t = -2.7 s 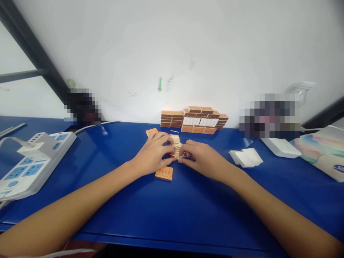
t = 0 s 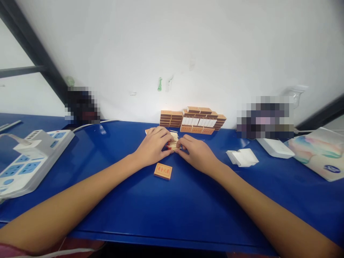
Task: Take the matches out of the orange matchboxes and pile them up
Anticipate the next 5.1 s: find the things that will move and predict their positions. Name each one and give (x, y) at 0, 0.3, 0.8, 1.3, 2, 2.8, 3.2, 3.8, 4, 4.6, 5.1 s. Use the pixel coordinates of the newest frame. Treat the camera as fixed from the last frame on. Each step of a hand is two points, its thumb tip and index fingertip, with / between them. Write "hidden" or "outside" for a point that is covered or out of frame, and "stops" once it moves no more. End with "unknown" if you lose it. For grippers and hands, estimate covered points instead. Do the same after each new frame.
orange matchbox sleeve: (163, 171) (163, 171) (163, 171) (163, 171) (163, 171) (163, 171) (163, 171) (170, 157) (169, 153) (168, 145) (171, 147)
pile of red-tipped matches: (173, 140) (172, 139) (172, 139) (172, 139) (170, 138) (171, 136) (172, 133) stops
left hand: (173, 149)/(172, 143) (171, 146)/(169, 140) (162, 139)/(160, 137) (168, 152)/(165, 144) (165, 138)/(160, 135) (168, 144)/(165, 141) (167, 140)/(166, 136) (168, 164)/(168, 152) (168, 160)/(169, 149) (169, 153)/(167, 140) (170, 157)/(169, 144)
right hand: (177, 150)/(179, 149) (177, 147)/(178, 147) (168, 172)/(173, 162) (174, 157)/(178, 153) (173, 145)/(174, 143) (174, 142)/(175, 141) (175, 139)/(176, 138) (172, 162)/(170, 155) (173, 158)/(170, 148) (176, 139)/(177, 143) (175, 141)/(176, 151)

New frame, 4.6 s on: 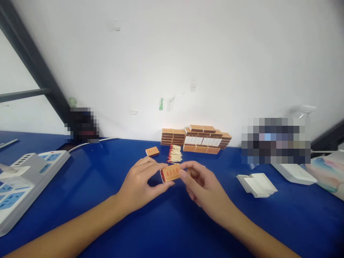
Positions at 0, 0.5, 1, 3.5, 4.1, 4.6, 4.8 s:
orange matchbox sleeve: (172, 173) (175, 174) (191, 162) hidden hidden hidden (229, 149)
white matchbox tray: (198, 168) (198, 168) (198, 168) (198, 168) (198, 168) (226, 157) (240, 159)
white matchbox tray: (162, 176) (163, 178) (167, 173) (171, 184) stops
bunch of red-tipped matches: hidden (162, 178) (167, 173) (170, 184) stops
left hand: (173, 181)/(171, 166) (175, 186)/(172, 170) (171, 181)/(169, 167) (176, 193)/(175, 177) stops
right hand: (181, 167)/(182, 168) (180, 168)/(181, 178) (194, 155)/(198, 165) unknown

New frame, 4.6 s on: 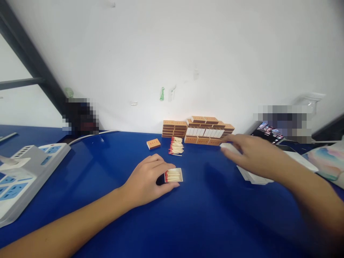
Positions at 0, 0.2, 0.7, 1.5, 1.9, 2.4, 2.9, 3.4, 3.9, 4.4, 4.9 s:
white matchbox tray: (228, 148) (243, 150) (249, 165) (251, 169) stops
white matchbox tray: (174, 176) (173, 175) (174, 176) (174, 176) (174, 166) (172, 166) (172, 166) (171, 164) (172, 164) (172, 163) (173, 161)
bunch of red-tipped matches: (173, 176) (172, 175) (173, 176) (173, 176) (173, 168) (172, 170) stops
left hand: (178, 184)/(177, 169) (178, 184)/(177, 169) (178, 184)/(177, 169) (178, 184)/(178, 168) (173, 175)/(173, 151) (171, 172)/(172, 151) (171, 172)/(172, 151) (171, 172)/(172, 150) (171, 171)/(172, 150) stops
right hand: (221, 149)/(220, 144) (235, 150)/(242, 151) (241, 162)/(249, 160) (179, 170)/(177, 175) (178, 163)/(178, 166) (179, 168)/(177, 168) (181, 169)/(178, 168) (180, 170)/(177, 167) (181, 170)/(178, 168) (182, 169)/(176, 165) (184, 169)/(179, 165)

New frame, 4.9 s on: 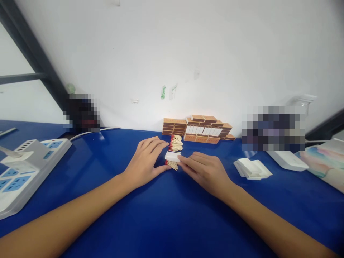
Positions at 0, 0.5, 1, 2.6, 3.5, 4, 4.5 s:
orange matchbox sleeve: (153, 138) (153, 138) (153, 138) (153, 138) (153, 138) (152, 141) (166, 148)
white matchbox tray: (173, 156) (199, 135) (206, 132) (246, 162) stops
bunch of red-tipped matches: (173, 165) (173, 162) (176, 150) (175, 151) hidden hidden hidden
left hand: (170, 166)/(170, 144) (173, 164)/(172, 142) (175, 154)/(175, 136) (151, 145)/(146, 143) (150, 139)/(143, 137) (154, 144)/(148, 141) (166, 154)/(161, 146)
right hand: (183, 164)/(179, 160) (205, 139)/(205, 138) (212, 136)/(212, 134) (252, 141)/(258, 140) (175, 153)/(176, 155) (177, 162)/(179, 162) (176, 153)/(177, 154)

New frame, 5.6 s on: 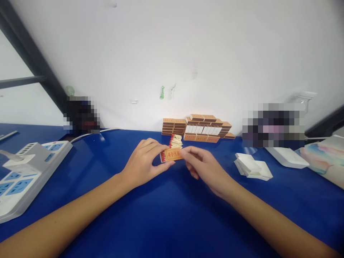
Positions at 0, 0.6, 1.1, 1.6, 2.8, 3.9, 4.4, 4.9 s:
orange matchbox sleeve: (173, 154) (199, 143) (243, 133) (234, 132) stops
white matchbox tray: (163, 156) (171, 152) (174, 161) (174, 162) (175, 161) (192, 143) (188, 140) (188, 139)
bunch of red-tipped matches: (163, 156) (170, 152) (175, 161) (174, 161) (175, 161) (193, 144) (190, 143) (188, 143)
left hand: (174, 162)/(171, 150) (172, 159)/(169, 148) (175, 169)/(175, 155) (175, 170)/(175, 156) (174, 170)/(175, 156) (190, 154)/(193, 132) (188, 144)/(186, 133) (188, 145)/(185, 135)
right hand: (180, 149)/(180, 155) (205, 139)/(210, 147) (249, 131)/(256, 139) (238, 130)/(241, 139) (234, 132)/(236, 134) (192, 140)/(198, 147) (191, 138)/(193, 142) (193, 140)/(190, 141)

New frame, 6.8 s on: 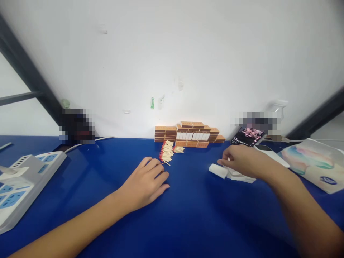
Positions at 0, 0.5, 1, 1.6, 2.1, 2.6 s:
stack of orange matchboxes: (160, 134) (160, 134) (161, 131) (161, 135) (162, 135) (159, 145)
left hand: (168, 184)/(167, 178) (170, 188)/(169, 183) (165, 137)/(164, 125) (162, 139)/(161, 129) (161, 144)/(161, 132) (156, 160)/(155, 144)
right hand: (217, 158)/(224, 161) (212, 166)/(214, 166) (198, 159)/(202, 159) stops

